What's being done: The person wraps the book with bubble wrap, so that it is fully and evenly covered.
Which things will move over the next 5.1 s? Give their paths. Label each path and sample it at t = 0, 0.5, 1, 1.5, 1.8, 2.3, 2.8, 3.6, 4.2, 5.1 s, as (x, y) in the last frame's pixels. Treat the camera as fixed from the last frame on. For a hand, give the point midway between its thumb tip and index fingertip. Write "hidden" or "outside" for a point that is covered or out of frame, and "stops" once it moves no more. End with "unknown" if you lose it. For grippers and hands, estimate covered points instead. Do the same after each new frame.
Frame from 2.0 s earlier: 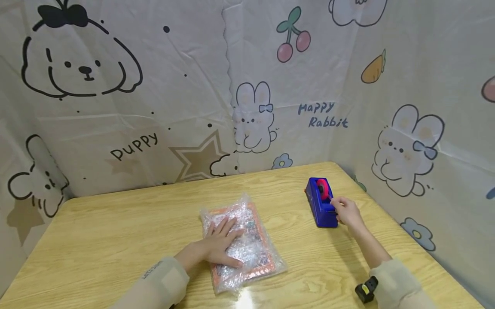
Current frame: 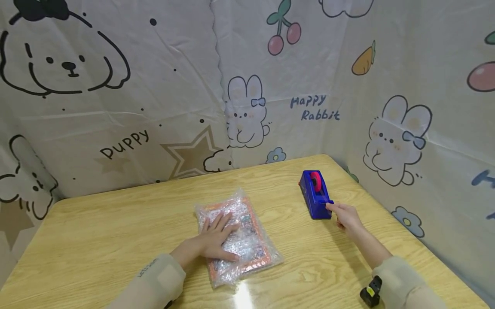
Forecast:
strip of clear tape: (328, 205) (328, 206) (306, 210) (255, 218) (243, 223) (242, 227) stops
right hand: (323, 204) (323, 208) (304, 210) (259, 218) (247, 223) (246, 228) (245, 233) (248, 231) (245, 238) (241, 232)

